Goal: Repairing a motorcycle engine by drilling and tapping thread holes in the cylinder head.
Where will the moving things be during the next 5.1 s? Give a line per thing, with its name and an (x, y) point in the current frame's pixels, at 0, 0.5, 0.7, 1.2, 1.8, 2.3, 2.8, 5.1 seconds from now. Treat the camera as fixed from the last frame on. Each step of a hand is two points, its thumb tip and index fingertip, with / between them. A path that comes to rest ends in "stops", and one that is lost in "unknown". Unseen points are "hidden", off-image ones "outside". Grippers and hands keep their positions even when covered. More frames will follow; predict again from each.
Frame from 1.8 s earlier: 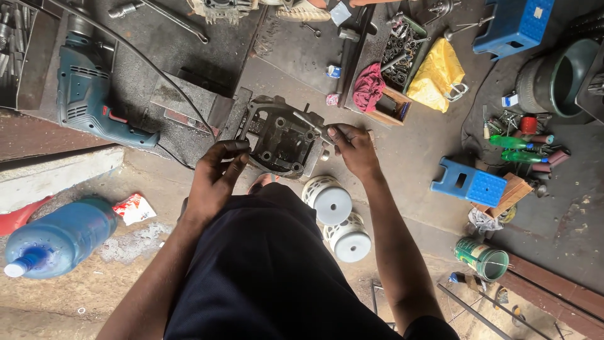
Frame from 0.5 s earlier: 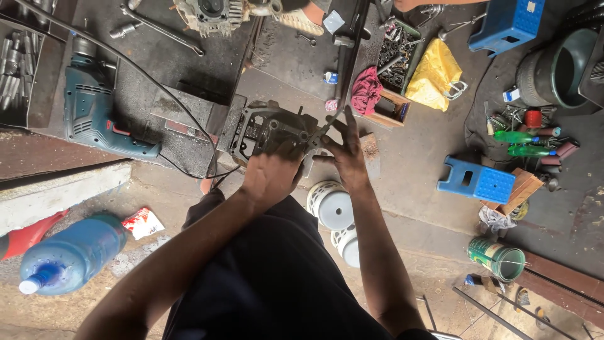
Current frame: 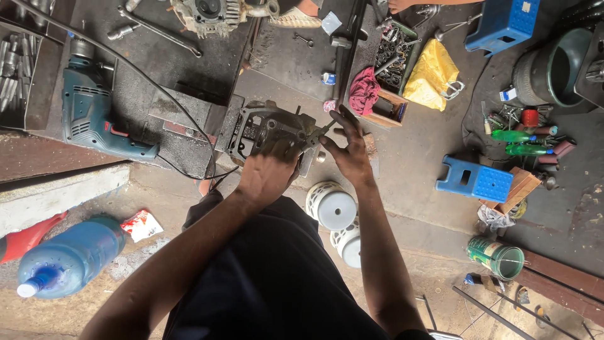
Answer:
metal T-handle tap wrench: (314, 138) (311, 141) (320, 138) (298, 147) (289, 145) (315, 110) (333, 112) (219, 74)
left hand: (293, 162)/(291, 149) (312, 187)/(307, 177) (305, 189)/(305, 178) (256, 163)/(258, 157) (276, 183)/(261, 178) (308, 153)/(301, 157) (344, 149)/(319, 153) (323, 164)/(320, 161)
right hand: (321, 139)/(335, 108) (311, 137)/(313, 128) (318, 133)/(314, 123) (310, 125)/(281, 120) (310, 122)/(300, 115) (325, 88)/(311, 88) (325, 92)/(317, 96) (225, 76)/(222, 75)

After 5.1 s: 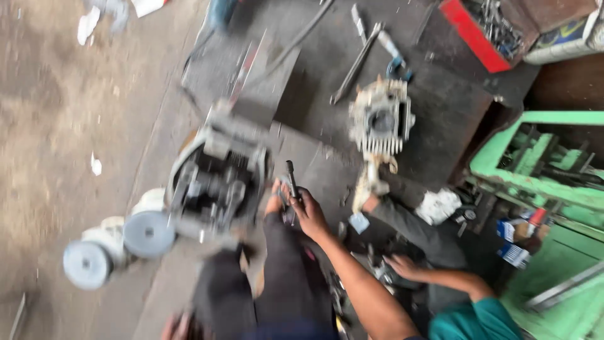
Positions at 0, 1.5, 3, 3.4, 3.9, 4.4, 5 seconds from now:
metal T-handle tap wrench: (293, 191) outside outside outside (13, 293) (63, 247) (95, 290)
left hand: (194, 327)/(199, 318) (128, 263)/(162, 262) (76, 272)/(14, 251) outside/(34, 338) (26, 248)/(45, 299) (94, 250)/(94, 250) outside

